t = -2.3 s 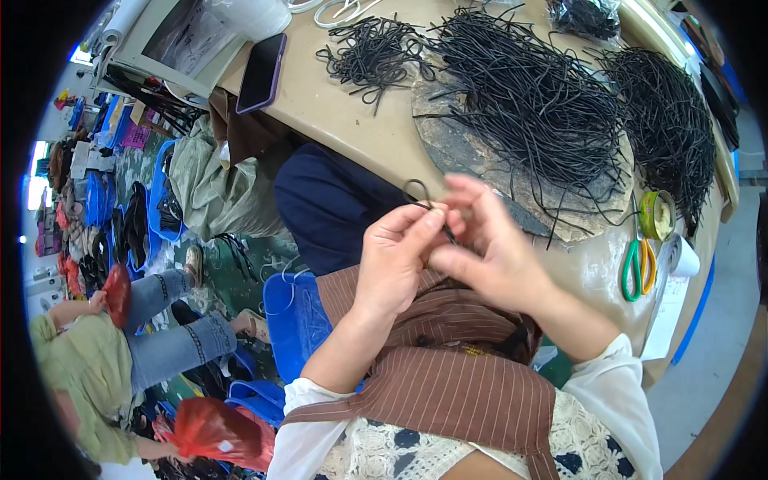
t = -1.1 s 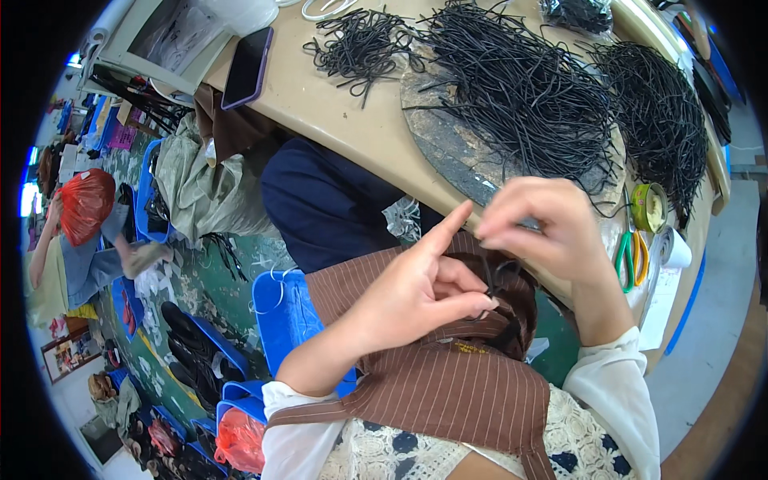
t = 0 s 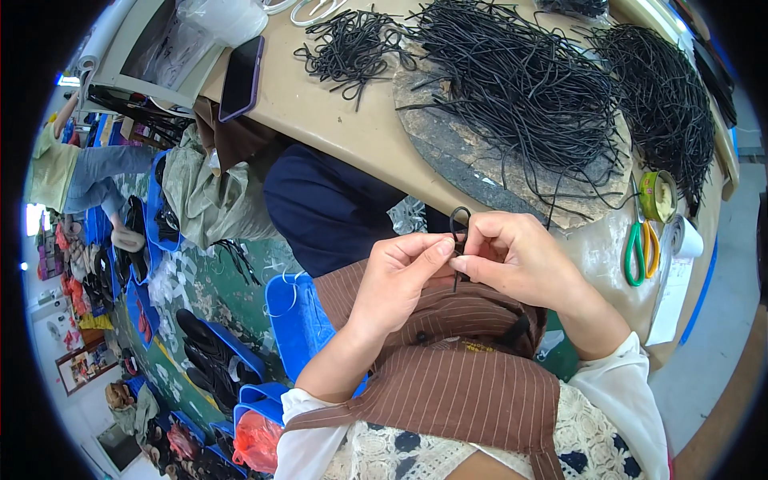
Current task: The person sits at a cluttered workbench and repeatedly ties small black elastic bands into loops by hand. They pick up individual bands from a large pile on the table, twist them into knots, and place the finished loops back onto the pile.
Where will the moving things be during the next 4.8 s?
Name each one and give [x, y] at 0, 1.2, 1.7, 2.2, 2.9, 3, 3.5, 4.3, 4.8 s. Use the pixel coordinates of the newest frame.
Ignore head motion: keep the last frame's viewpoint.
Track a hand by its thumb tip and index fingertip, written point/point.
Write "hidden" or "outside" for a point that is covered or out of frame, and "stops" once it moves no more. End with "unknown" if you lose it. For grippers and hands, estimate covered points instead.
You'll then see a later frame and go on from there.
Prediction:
black elastic cord: [458, 244] [464, 237] [475, 271] [477, 222] [477, 235] [480, 236] [488, 218] [462, 217] hidden
left hand: [445, 244]/[458, 239] [438, 222]/[446, 218] [404, 212]/[456, 243] [464, 218]/[473, 220] [471, 226]/[477, 229] [474, 228]/[479, 230] [471, 234]/[475, 221] [441, 244]/[430, 221] [418, 112]/[415, 88]
right hand: [464, 264]/[482, 263] [473, 246]/[472, 242] [496, 259]/[488, 255] [510, 218]/[492, 198] [499, 226]/[488, 216] [503, 220]/[490, 215] [522, 202]/[516, 199] [471, 219]/[474, 181] [575, 192]/[566, 174]

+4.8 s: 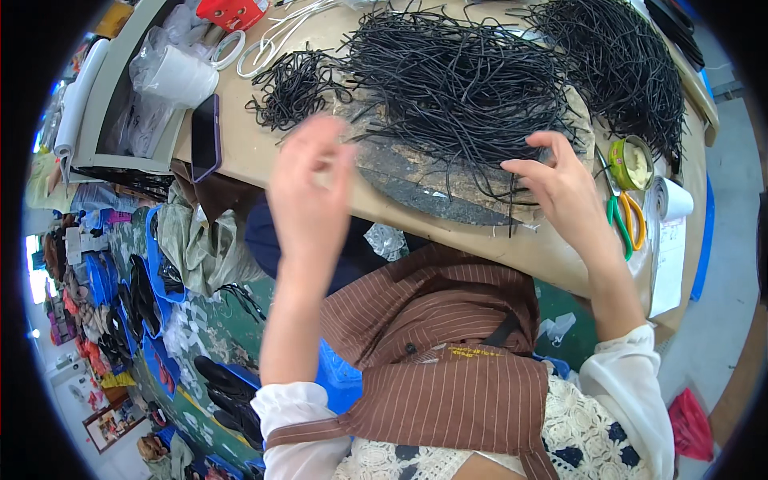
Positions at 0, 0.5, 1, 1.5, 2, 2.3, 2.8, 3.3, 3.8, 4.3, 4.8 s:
black elastic cord: hidden [460, 251] [418, 244] [390, 227] [407, 278] [415, 254] [456, 299] [428, 270] [420, 262] [420, 262] [416, 256]
left hand: [351, 148]/[343, 126] [411, 250]/[422, 223] [409, 241]/[423, 233] [381, 219]/[391, 210] [390, 257]/[409, 250] [410, 255]/[427, 252] [445, 306]/[408, 223] [424, 281]/[424, 247] [401, 257]/[416, 254] [398, 262]/[421, 249] [391, 251]/[409, 240]
right hand: [534, 183]/[520, 168] [498, 263]/[495, 248] [429, 218]/[418, 192] [400, 273]/[401, 209] [466, 257]/[451, 247] [441, 255]/[429, 243] [456, 255]/[451, 240] [459, 316]/[441, 294] [425, 277]/[443, 274] [426, 276]/[446, 268] [421, 268]/[434, 242]

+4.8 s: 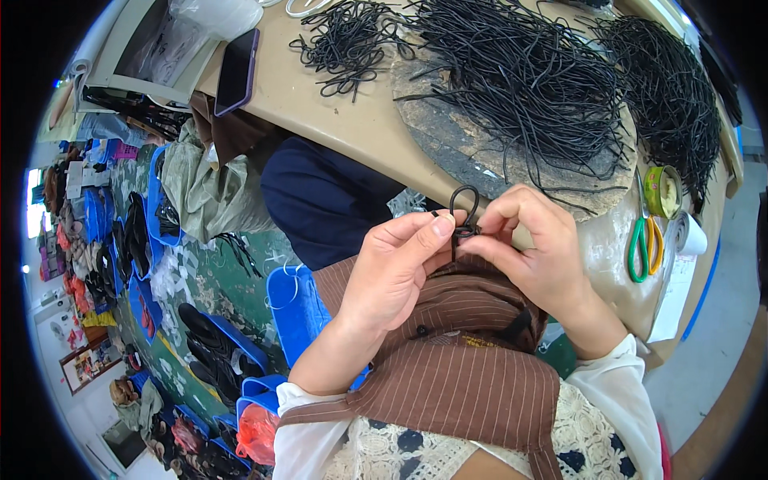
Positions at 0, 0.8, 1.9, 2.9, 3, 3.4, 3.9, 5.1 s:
black elastic cord: [464, 229] [460, 239] [490, 248] hidden hidden hidden hidden hidden
black elastic cord: hidden hidden hidden hidden hidden hidden [473, 182] [454, 214]
left hand: [439, 219]/[457, 211] [421, 219]/[431, 215] [475, 241]/[479, 239] [414, 122]/[407, 91] [457, 174]/[467, 148] [513, 189]/[547, 171] [458, 187]/[477, 180] [444, 213]/[461, 209]
right hand: [468, 243]/[488, 219] [489, 249]/[469, 237] [516, 234]/[503, 226] [536, 120]/[546, 120] [534, 115]/[543, 116] [568, 206]/[567, 200] [495, 175]/[488, 173] [474, 211]/[471, 199]

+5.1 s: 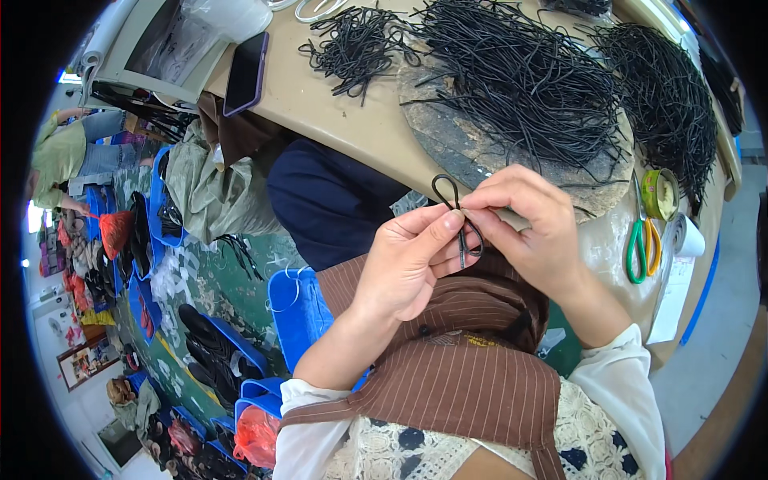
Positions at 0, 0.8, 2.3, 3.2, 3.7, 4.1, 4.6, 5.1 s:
black elastic cord: [458, 212] [469, 240] [457, 223] [444, 209] [439, 223] [447, 214] [442, 220] [467, 251]
left hand: [449, 211]/[464, 209] [463, 264]/[422, 168] [446, 229]/[457, 226] [430, 217]/[444, 206] [401, 199]/[413, 198] [441, 222]/[451, 205] [425, 208]/[436, 200] [462, 245]/[469, 245]
right hand: [478, 209]/[474, 197] [489, 249]/[494, 242] [464, 241]/[478, 240] [448, 232]/[464, 220] [454, 232]/[455, 230] [462, 229]/[457, 224] [461, 229]/[466, 239] [475, 221]/[467, 216]

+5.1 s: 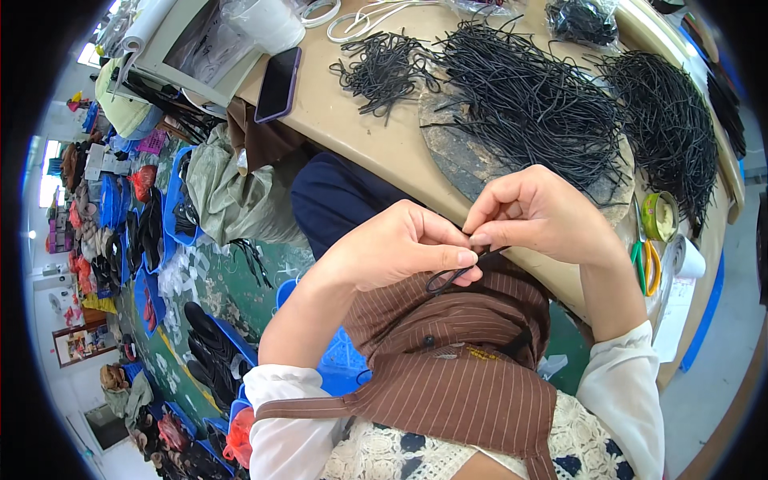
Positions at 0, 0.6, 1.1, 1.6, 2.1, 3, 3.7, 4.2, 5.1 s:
black elastic cord: [474, 260] [483, 232] [488, 249] [499, 265] [458, 154] [491, 203] hidden hidden hidden
left hand: [470, 254]/[477, 256] [472, 222]/[487, 221] [483, 240]/[492, 241] [493, 258]/[498, 259] [451, 144]/[463, 144] [468, 199]/[470, 204] [444, 174]/[435, 145] [430, 135]/[458, 113] [339, 255]/[367, 239]
right hand: [483, 234]/[476, 229] [511, 211]/[497, 207] [506, 231]/[497, 229] [527, 244]/[512, 242] [565, 205]/[556, 191] [495, 205]/[501, 172] [538, 76]/[543, 73] [516, 117]/[512, 128] [328, 238]/[312, 191]

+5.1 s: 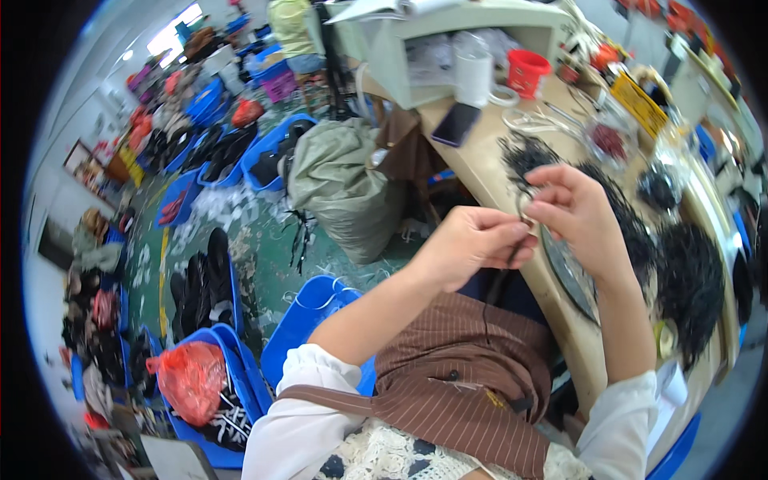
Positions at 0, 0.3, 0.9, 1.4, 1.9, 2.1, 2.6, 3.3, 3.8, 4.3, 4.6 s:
black elastic cord: [510, 256] [511, 249] [528, 248] [548, 301] [557, 325] [561, 321] [548, 296] [545, 301] [548, 303] [554, 307] [558, 302]
left hand: [521, 226]/[529, 232] [511, 235]/[521, 236] [527, 241]/[533, 245] [545, 294]/[549, 302] [549, 326]/[552, 290] [556, 328]/[553, 262] [544, 299]/[549, 290] [540, 296]/[545, 298] [541, 295]/[551, 301] [540, 292]/[544, 300] [548, 277]/[547, 280]
right hand: [534, 209]/[531, 186] [527, 216]/[525, 198] [529, 255]/[547, 220] [564, 308]/[565, 298] [587, 309]/[590, 302] [565, 309]/[562, 305] [551, 318]/[553, 309] [551, 308]/[562, 308] [555, 316]/[567, 309] [555, 314]/[567, 302] [560, 309]/[563, 308]

